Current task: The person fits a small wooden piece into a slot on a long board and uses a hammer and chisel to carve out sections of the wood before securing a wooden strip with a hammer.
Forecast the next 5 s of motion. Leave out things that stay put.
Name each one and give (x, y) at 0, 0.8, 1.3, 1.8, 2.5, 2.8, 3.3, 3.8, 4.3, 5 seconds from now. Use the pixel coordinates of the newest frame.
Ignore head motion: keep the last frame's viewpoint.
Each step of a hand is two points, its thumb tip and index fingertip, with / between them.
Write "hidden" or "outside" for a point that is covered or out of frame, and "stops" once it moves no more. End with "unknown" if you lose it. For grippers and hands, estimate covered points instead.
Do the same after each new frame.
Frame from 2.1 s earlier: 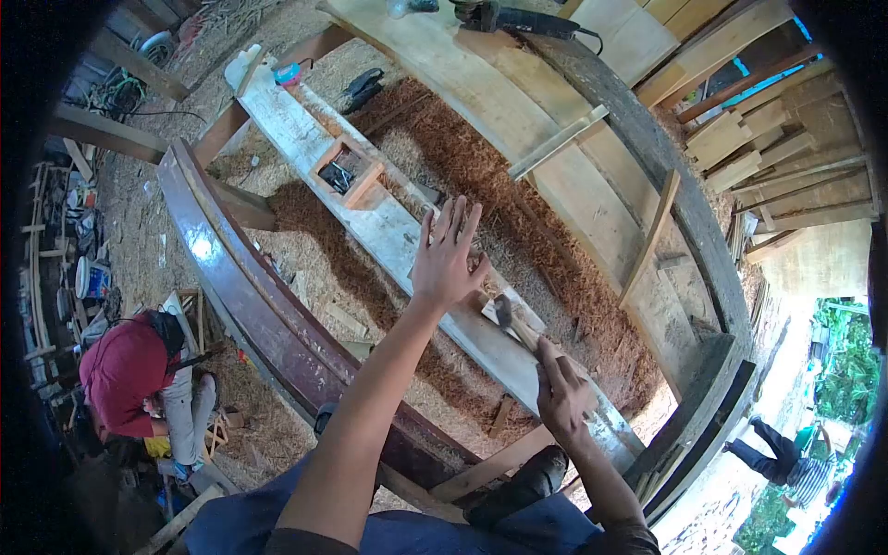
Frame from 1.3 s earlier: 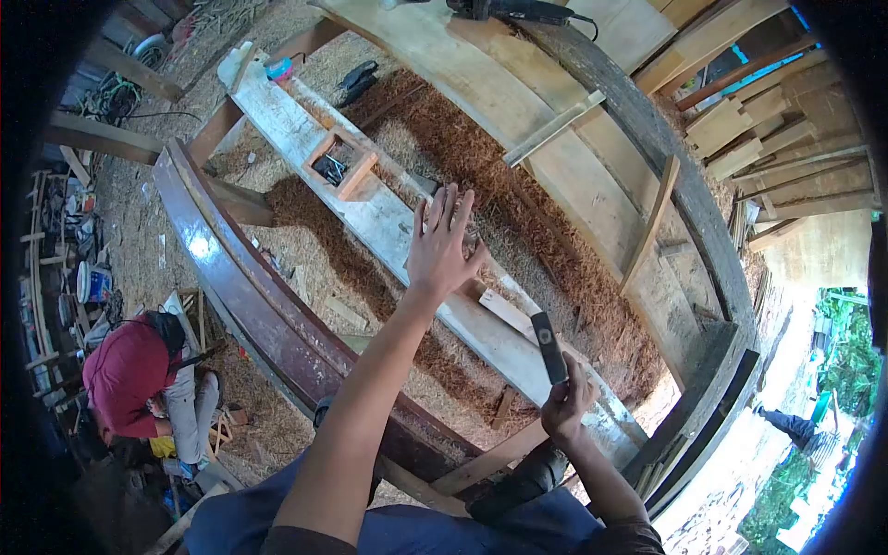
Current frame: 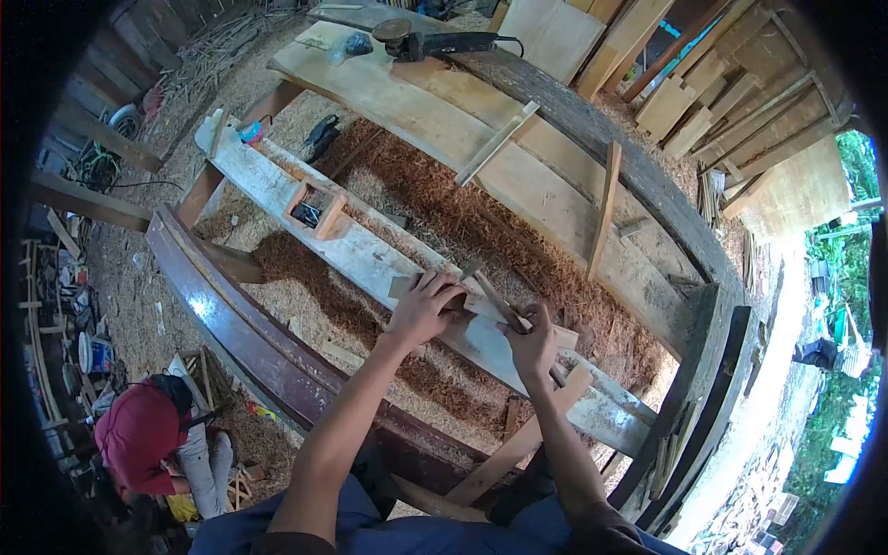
wooden-handled hammer: (511, 318) (521, 312) (538, 304) (531, 305) (533, 303) (532, 298) (546, 299) (548, 311) (563, 339) (542, 327)
jointed wooden strip: (483, 308) (488, 304) (510, 296) (509, 298) (512, 302) (511, 299) (515, 301) (510, 298) stops
left hand: (451, 317)/(460, 289) (456, 259)/(452, 252) (491, 241)/(479, 253) (496, 256)/(490, 258) (494, 275)/(483, 272) (493, 277)/(483, 272) (497, 266)/(484, 270) (486, 247)/(480, 236) (486, 251)/(484, 234) (491, 255)/(486, 243)
right hand: (500, 323)/(523, 311) (510, 323)/(530, 310) (533, 319)/(552, 308) (531, 317)/(545, 305) (530, 326)/(539, 304) (529, 324)/(538, 298) (549, 314)/(555, 305) (552, 329)/(558, 312) (554, 344)/(561, 323) (545, 348)/(547, 328)

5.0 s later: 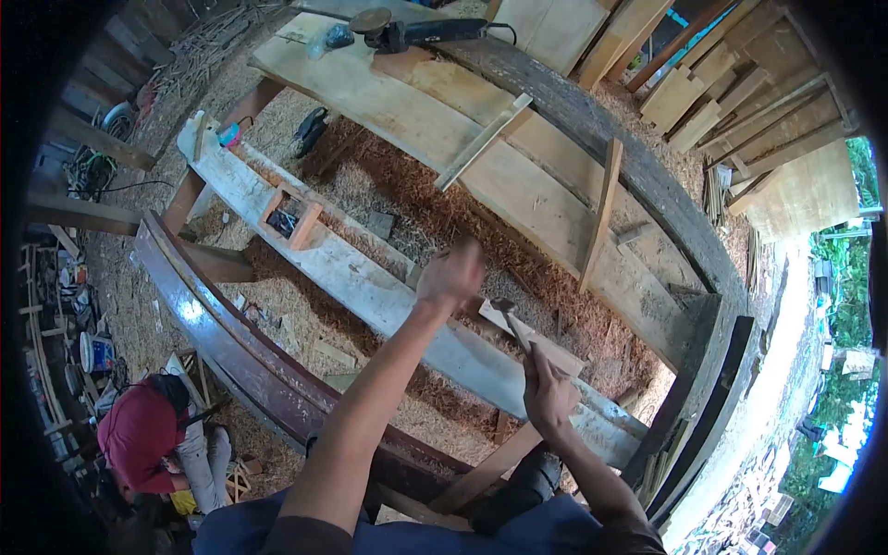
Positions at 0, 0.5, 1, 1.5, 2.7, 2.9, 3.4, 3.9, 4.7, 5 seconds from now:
wooden-handled hammer: (526, 345) (535, 360) (541, 347) (536, 334) (536, 316) (526, 322) (494, 332) (482, 340) (487, 324) (486, 341)
jointed wooden strip: (491, 312) (491, 311) (494, 314) (494, 315) (498, 318) (482, 327) (465, 338) (464, 335) (463, 320) (464, 316)
left hand: (474, 264)/(469, 252) (475, 269)/(472, 254) (476, 267)/(474, 253) (476, 270)/(472, 254) (480, 265)/(472, 258) (454, 287)/(451, 283) (440, 345)/(436, 324) (432, 349)/(433, 333) (420, 321)/(426, 305) (427, 323)/(425, 308)
right hand: (528, 367)/(531, 347) (526, 369)/(531, 345) (532, 367)/(541, 342) (536, 356)/(542, 334) (517, 331)/(535, 321) (496, 339)/(518, 327) (472, 344)/(494, 329) (468, 348)/(486, 336) (480, 340)/(494, 328) (490, 357)/(496, 343)

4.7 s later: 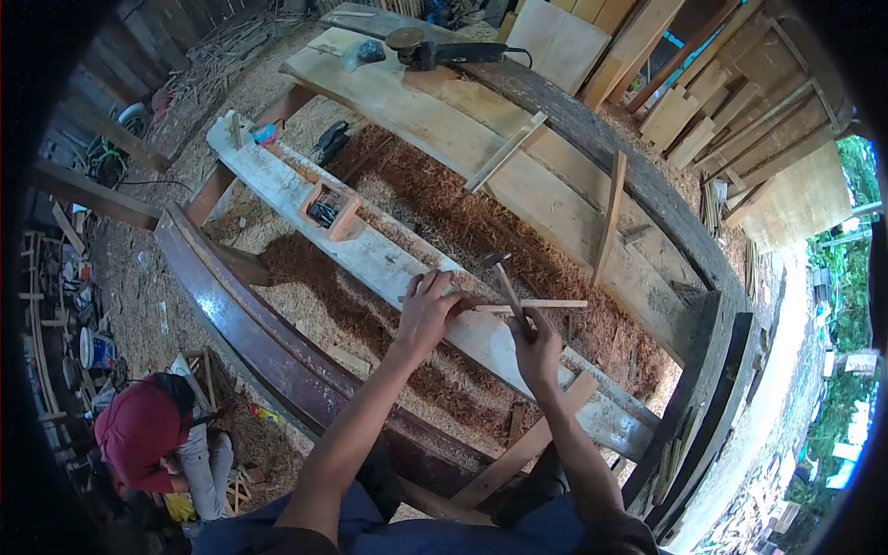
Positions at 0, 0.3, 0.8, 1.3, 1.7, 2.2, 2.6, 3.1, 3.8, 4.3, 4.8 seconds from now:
wooden-handled hammer: (516, 308) (516, 322) (532, 324) (532, 317) (517, 329) (518, 324) (534, 305) (526, 318) (516, 348) (513, 350) (527, 335)
left hand: (452, 308)/(459, 292) (458, 311)/(457, 297) (470, 312)/(464, 293) (475, 312)/(463, 296) (472, 313)/(464, 296) (473, 312)/(465, 296) (474, 314)/(458, 299) (474, 317)/(460, 302) (457, 292)/(448, 256) (449, 287)/(428, 244) (439, 268)/(416, 237)
right hand: (511, 322)/(522, 312) (520, 336)/(525, 325) (530, 340)/(535, 320) (530, 332)/(536, 313) (519, 347)/(523, 329) (527, 330)/(530, 313) (532, 320)/(534, 307) (525, 332)/(533, 321) (519, 368)/(525, 353) (516, 369)/(520, 349) (524, 357)/(533, 329)

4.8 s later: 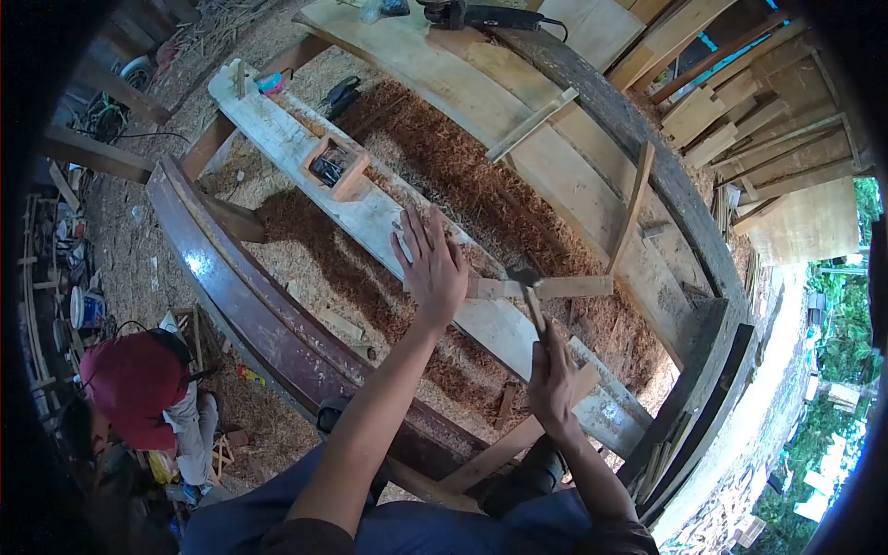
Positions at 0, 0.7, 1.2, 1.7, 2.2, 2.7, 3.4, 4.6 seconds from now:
wooden-handled hammer: (540, 323) (529, 325) (542, 335) (532, 347) (520, 349) stops
jointed wooden strip: (509, 289) (509, 287) (508, 289) (510, 288) (514, 282) (687, 283) (563, 383) (560, 383)
left hand: (452, 240)/(430, 205) (450, 244)/(429, 206) (455, 246)/(433, 206) (457, 237)/(435, 207) (455, 305)/(471, 272) (606, 303)/(633, 210) (484, 397)/(468, 359) (520, 401)/(507, 351)
right hand: (536, 347)/(548, 318) (529, 345)/(538, 316) (532, 356)/(543, 329) (535, 357)/(533, 340) (533, 303)/(547, 274) (690, 326)/(737, 274) (583, 395)/(633, 364) (572, 416)/(607, 370)

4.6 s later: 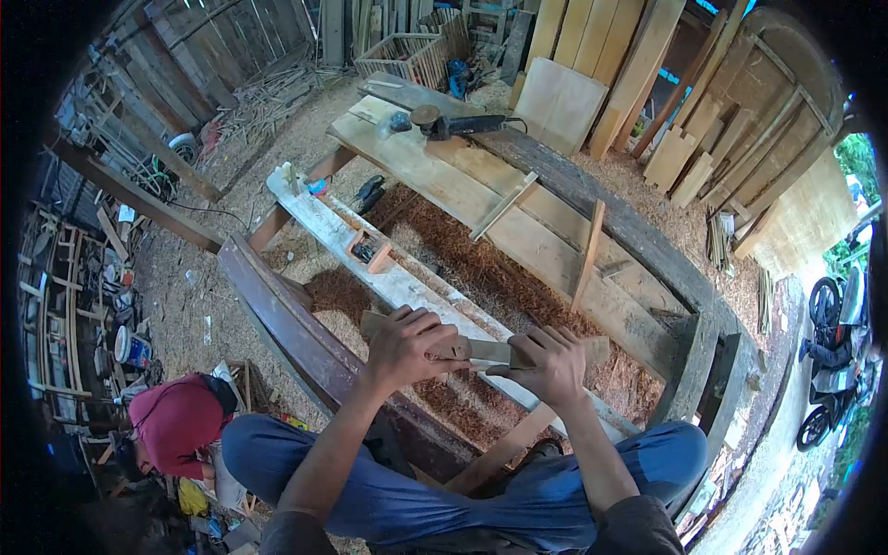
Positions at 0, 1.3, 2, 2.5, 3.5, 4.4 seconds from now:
jointed wooden strip: (484, 351) (480, 332) (472, 336) (471, 327) (468, 326) (455, 329)
left hand: (463, 363)/(450, 332) (464, 350)/(448, 319) (456, 345)/(455, 311) (455, 341)/(455, 308) (448, 335)/(455, 308) (430, 338)/(436, 312)
right hand: (497, 375)/(514, 343) (501, 353)/(517, 325) (501, 357)/(505, 326) (498, 351)/(505, 323) (497, 347)/(505, 319) (474, 342)/(478, 324)

